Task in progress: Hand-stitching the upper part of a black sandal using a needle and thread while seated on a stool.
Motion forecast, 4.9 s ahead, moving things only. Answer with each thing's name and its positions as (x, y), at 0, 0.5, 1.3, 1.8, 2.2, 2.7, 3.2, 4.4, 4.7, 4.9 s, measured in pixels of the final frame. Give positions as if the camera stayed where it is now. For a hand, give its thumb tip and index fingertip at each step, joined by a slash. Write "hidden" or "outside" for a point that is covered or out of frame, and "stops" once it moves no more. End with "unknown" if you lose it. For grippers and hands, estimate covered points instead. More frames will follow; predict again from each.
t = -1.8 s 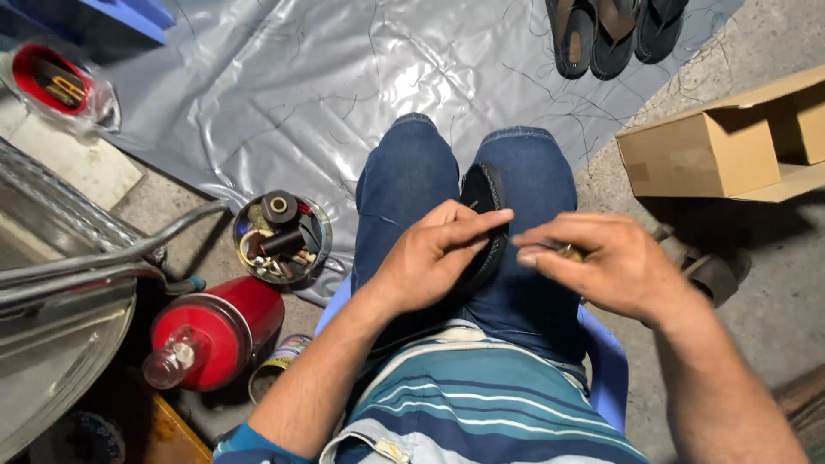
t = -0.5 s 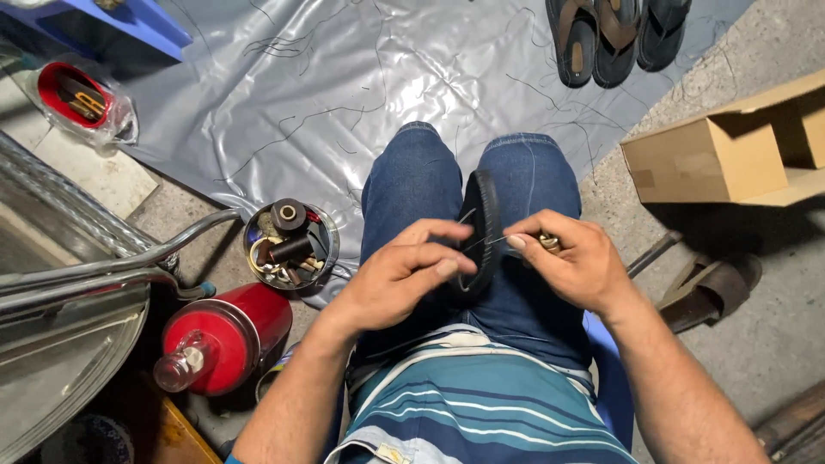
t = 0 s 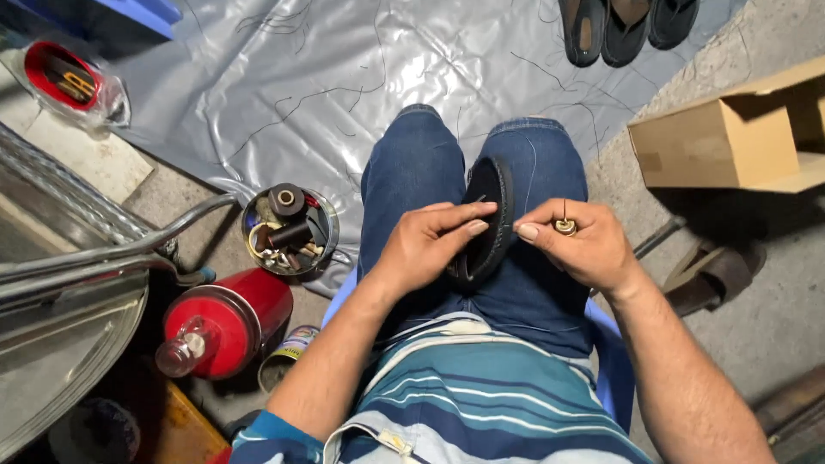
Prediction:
black sandal: (487, 222) (477, 227) (480, 204) (486, 196) (479, 196) (489, 205) (491, 216) (476, 232) (480, 233) (488, 245)
brass-handled stitching awl: (565, 226) hidden hidden hidden hidden hidden hidden (770, 165) (553, 232) (568, 228)
stitching thread: (508, 227) (433, 216) (380, 231) (390, 233) (385, 228) hidden hidden (544, 206) (499, 230) (507, 230)
left hand: (485, 227)/(494, 203) (359, 186)/(378, 199) (493, 238)/(489, 226) (516, 231)/(514, 220) (504, 233)/(499, 223) (480, 255)/(484, 252) (499, 231)/(523, 207) (460, 233)/(473, 221) (461, 255)/(471, 241) (438, 289)/(456, 302)
right hand: (524, 229)/(520, 224) (599, 207)/(565, 173) (549, 236)/(508, 216) (552, 232)/(528, 209) (540, 221)/(516, 211) (534, 242)/(514, 220) (566, 274)/(527, 227) (818, 85)/(810, 105) (522, 233)/(517, 209) (533, 232)/(526, 228)

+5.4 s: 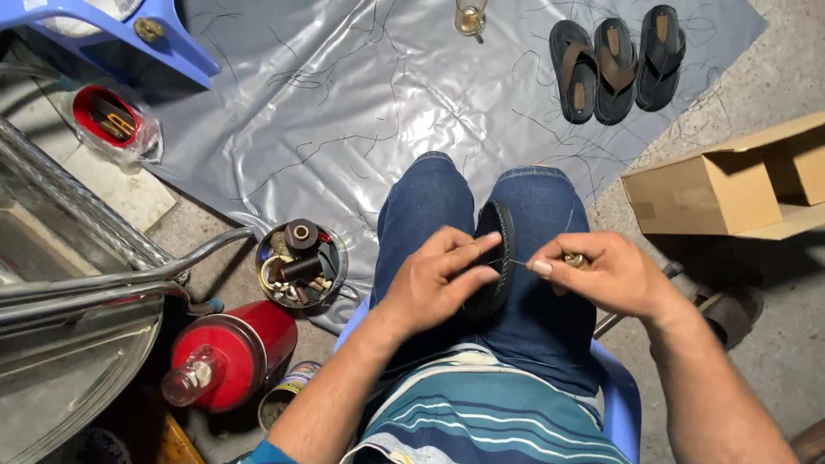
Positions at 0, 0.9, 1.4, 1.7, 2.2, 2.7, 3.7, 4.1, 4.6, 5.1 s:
black sandal: (495, 255) (486, 235) (489, 229) (487, 228) (494, 225) (492, 230) (495, 238) (492, 237) (499, 245) (493, 247)
stitching thread: (516, 262) (390, 255) (399, 262) (398, 259) (458, 261) (518, 263) (419, 256) (415, 257) (403, 252) (537, 253)
small white thread bobbin: hidden hidden hidden hidden hidden hidden (469, 280) (471, 279) (462, 264) hidden
left hand: (492, 274)/(495, 238) (498, 270)/(492, 255) (513, 259)/(510, 250) (511, 258)/(509, 250) (495, 270)/(500, 270) (510, 265)/(526, 239) (502, 270)/(492, 257) (503, 267)/(494, 253) (488, 256)/(478, 239) (495, 250)/(512, 222)
right hand: (540, 268)/(532, 270) (551, 265)/(511, 247) (549, 266)/(527, 243) (539, 256)/(519, 239) (543, 268)/(521, 245) (642, 300)/(569, 249) (550, 275)/(519, 244) (544, 257)/(516, 245) (532, 261)/(517, 244) (543, 282)/(531, 238)

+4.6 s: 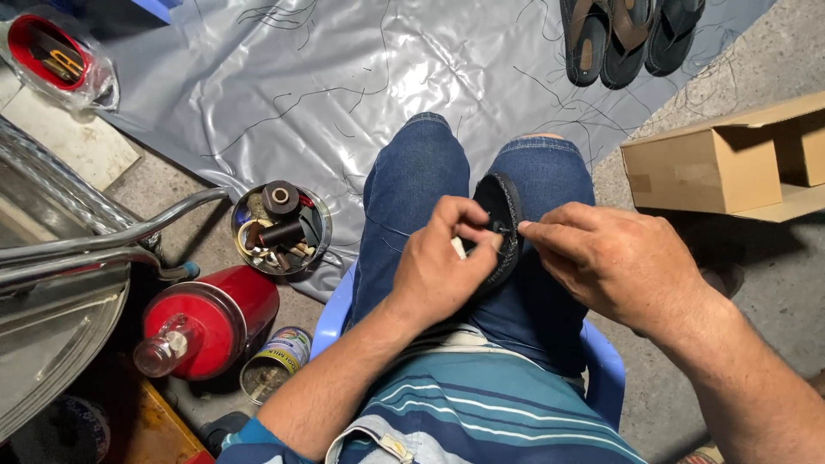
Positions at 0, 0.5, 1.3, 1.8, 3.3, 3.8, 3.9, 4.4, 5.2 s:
black sandal: (499, 226) (493, 228) (482, 242) (482, 242) (489, 272) (483, 251) (483, 251) (486, 236) (483, 227)
brass-handled stitching awl: hidden (582, 248) (575, 249) (571, 249) (533, 290) hidden hidden hidden hidden
stitching thread: (393, 232) (543, 239) (479, 236) (509, 249) hidden (492, 243) (428, 239) (415, 241) (393, 245)
left hand: (488, 240)/(478, 220) (497, 234)/(518, 203) (449, 230)/(470, 214) (451, 291)/(472, 300) (492, 301)/(481, 251) (462, 266)/(473, 271) (354, 217)/(367, 209) (494, 271)/(487, 252) (507, 257)/(503, 250)
right hand: (537, 248)/(522, 228) (548, 272)/(537, 221) (637, 178)/(628, 177) (534, 248)/(526, 245) (498, 284)/(499, 280) (529, 247)/(505, 226) (577, 226)/(544, 189) (543, 271)/(512, 251) (546, 261)/(520, 242)

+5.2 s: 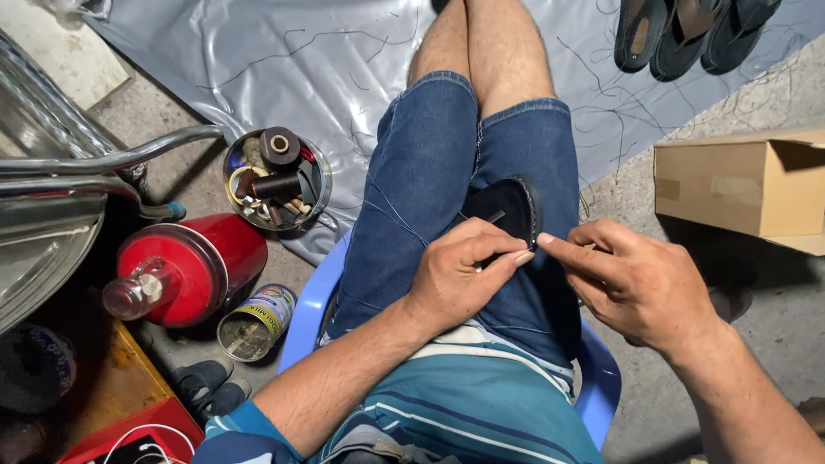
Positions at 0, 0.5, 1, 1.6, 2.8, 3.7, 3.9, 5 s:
black sandal: (505, 217) (504, 229) (515, 225) (507, 240) (503, 251) (503, 251) (507, 240) (503, 213)
stitching thread: (400, 222) (501, 252) (514, 257) (530, 263) (522, 251) (483, 252) (396, 206) (394, 200)
small white thread bobbin: hidden (409, 207) hidden hidden (467, 290) (370, 194) (439, 224) hidden
left hand: (527, 255)/(525, 247) (468, 263)/(467, 261) (505, 259)/(534, 237) (498, 278)/(512, 216) (505, 324)/(521, 256) (432, 236)/(435, 216) (513, 277)/(509, 242) (517, 257)/(518, 241)
right hand: (569, 265)/(544, 240) (561, 270)/(541, 239) (554, 274)/(540, 244) (548, 272)/(546, 277) (543, 254)/(535, 245) (570, 277)/(536, 245) (569, 274)/(533, 244) (554, 258)/(538, 232)

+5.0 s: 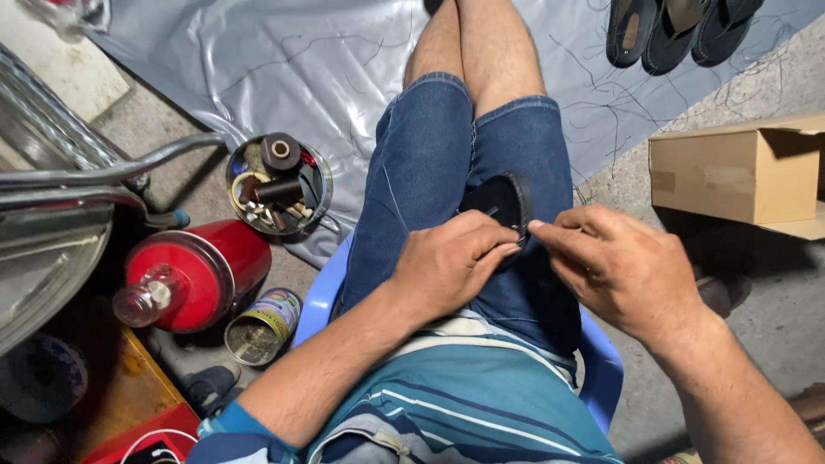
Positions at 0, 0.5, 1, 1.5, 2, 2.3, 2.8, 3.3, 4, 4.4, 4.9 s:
black sandal: (499, 209) (521, 232) (518, 236) (506, 238) (512, 232) (508, 239) (507, 228) (495, 238) (495, 238) (495, 238) (503, 234)
brass-handled stitching awl: hidden hidden hidden (596, 239) (601, 228) (595, 238) (512, 265) (613, 230) (566, 238) (555, 246) (581, 242)
stitching thread: (393, 200) (482, 214) (568, 227) (501, 243) (546, 229) (524, 242) (490, 242) (525, 241) (522, 269) (503, 263) (522, 245)
small white thread bobbin: hidden hidden hidden (463, 254) (477, 224) (479, 237) (481, 260) (485, 252) (494, 236) (458, 223) (447, 235)
left hand: (514, 251)/(515, 235) (510, 246)/(526, 235) (519, 238)/(541, 217) (507, 263)/(510, 218) (532, 227)/(506, 214) (498, 253)/(499, 232) (490, 264)/(490, 225) (472, 248)/(482, 250) (461, 215)/(478, 245) (434, 191)/(449, 211) (495, 232)/(502, 226)
right hand: (550, 251)/(533, 226) (550, 267)/(535, 236) (626, 279)/(598, 224) (553, 241)/(553, 236) (559, 221)/(558, 224) (553, 230)/(554, 237) (508, 268)/(496, 253) (603, 216)/(612, 172) (530, 241)/(525, 235) (519, 251)/(510, 241) (543, 247)/(532, 236)

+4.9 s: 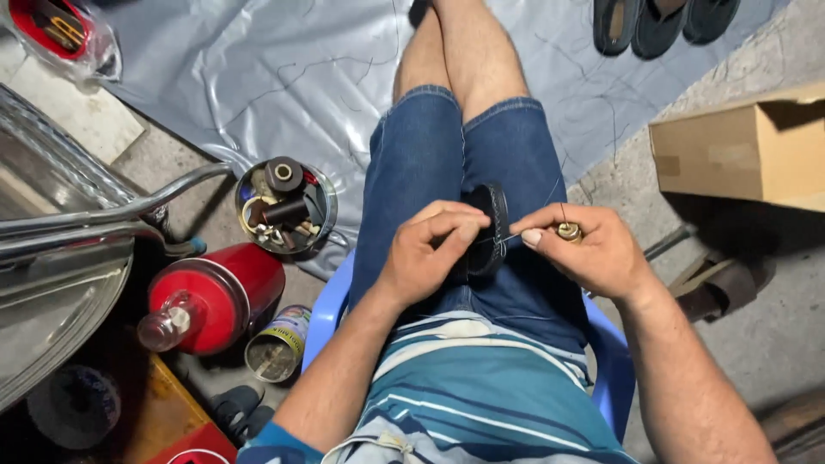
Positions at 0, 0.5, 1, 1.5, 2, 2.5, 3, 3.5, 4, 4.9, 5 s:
black sandal: (486, 229) (482, 230) (482, 230) (487, 227) (484, 234) (470, 238) (478, 217) (484, 209) (483, 203) (484, 208) (488, 229)
brass-handled stitching awl: (567, 231) (577, 231) (577, 234) (574, 236) (585, 240) hidden hidden hidden hidden hidden hidden
stitching thread: (508, 238) (503, 237) (501, 241) (507, 241) (515, 242) (463, 234) (367, 243) (379, 244) (382, 236) (477, 229) (488, 229)
small white thread bobbin: (431, 235) (426, 246) (418, 236) (445, 257) hidden hidden hidden hidden hidden hidden hidden
left hand: (478, 228)/(485, 222) (459, 245)/(461, 198) (475, 275)/(479, 265) (490, 257)/(490, 224) (477, 255)/(475, 216) (289, 217)/(292, 210) (493, 252)/(490, 239) (508, 247)/(507, 233) (515, 239)/(513, 230) (502, 249)/(515, 240) (491, 231)/(507, 222)
right hand: (530, 239)/(518, 229) (538, 242)/(528, 231) (539, 243)/(530, 229) (538, 247)/(529, 234) (546, 248)/(540, 247) (552, 266)/(528, 200) (554, 257)/(509, 227) (554, 257)/(527, 219) (566, 236)/(526, 219) (536, 249)/(520, 234) (533, 249)/(514, 228)

